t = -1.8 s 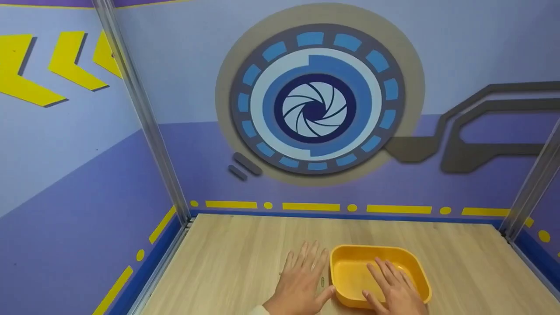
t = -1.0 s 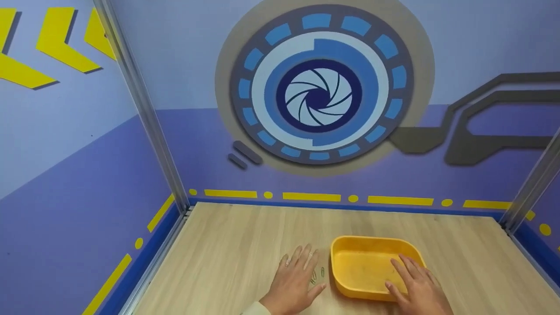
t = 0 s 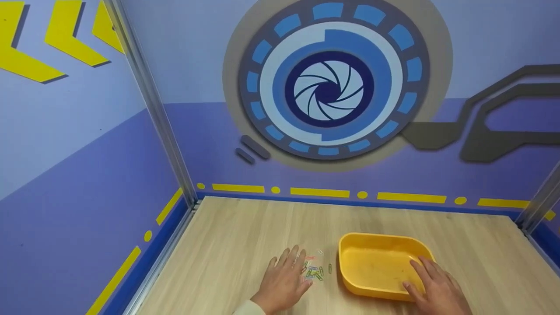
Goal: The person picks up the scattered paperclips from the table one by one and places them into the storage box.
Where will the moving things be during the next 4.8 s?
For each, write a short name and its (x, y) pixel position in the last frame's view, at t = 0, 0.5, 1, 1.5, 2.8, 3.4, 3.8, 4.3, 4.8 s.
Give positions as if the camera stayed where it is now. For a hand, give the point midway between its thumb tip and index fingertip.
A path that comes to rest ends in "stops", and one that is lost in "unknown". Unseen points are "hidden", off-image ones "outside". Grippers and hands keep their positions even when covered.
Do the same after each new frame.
left hand: (313, 267) (310, 270) (308, 277) (305, 280) stops

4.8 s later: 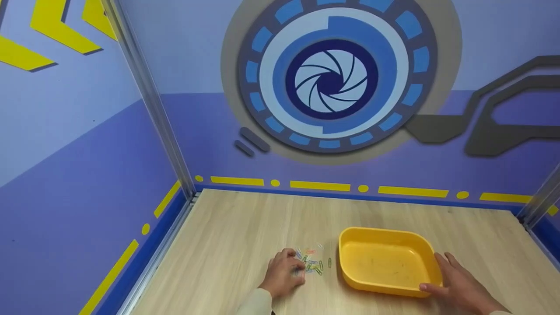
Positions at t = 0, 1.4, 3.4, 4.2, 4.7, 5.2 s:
pinkish-red paperclip: (304, 271) (306, 269) hidden (350, 245) (353, 246) (356, 248)

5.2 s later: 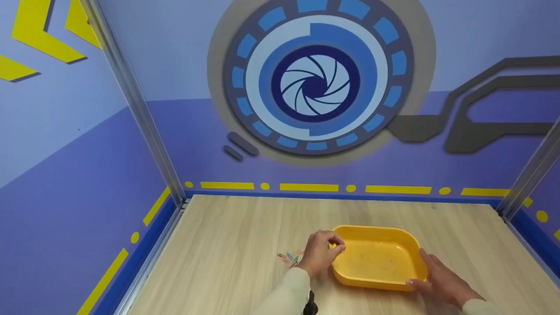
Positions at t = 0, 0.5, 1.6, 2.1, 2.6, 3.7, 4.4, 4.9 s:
pinkish-red paperclip: (345, 246) (347, 247) (357, 248) (361, 248) (361, 249) (353, 260) stops
left hand: (347, 248) (350, 249) (360, 251) (366, 251) (365, 250) (357, 242) (343, 242) (332, 240)

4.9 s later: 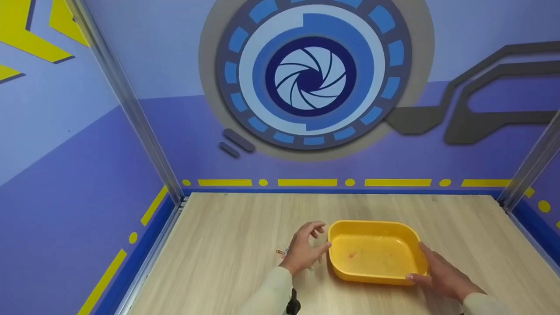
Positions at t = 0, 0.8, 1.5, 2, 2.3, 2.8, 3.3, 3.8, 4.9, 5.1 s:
left hand: (331, 236) (315, 236) (303, 238) (296, 241) (293, 242) (292, 244) (288, 247) (286, 251) (286, 256) (286, 257)

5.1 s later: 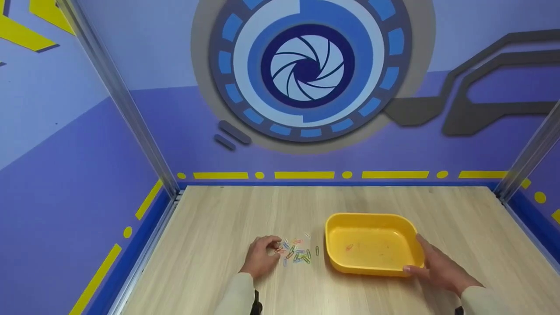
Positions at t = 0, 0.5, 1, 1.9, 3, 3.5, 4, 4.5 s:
red paperclip: (278, 249) (280, 251) (281, 253) (284, 255) (288, 249) (289, 248) stops

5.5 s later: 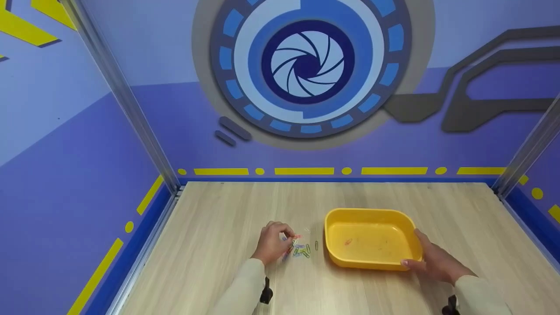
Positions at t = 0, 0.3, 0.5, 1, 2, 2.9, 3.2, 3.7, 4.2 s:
red paperclip: (296, 237) (297, 237) (298, 236) (301, 234) (308, 231) (312, 229) (315, 229) (320, 230) (327, 231)
left hand: (296, 240) (297, 239) (298, 238) (303, 236) (309, 233) (313, 231) (317, 230) (323, 232) (329, 233)

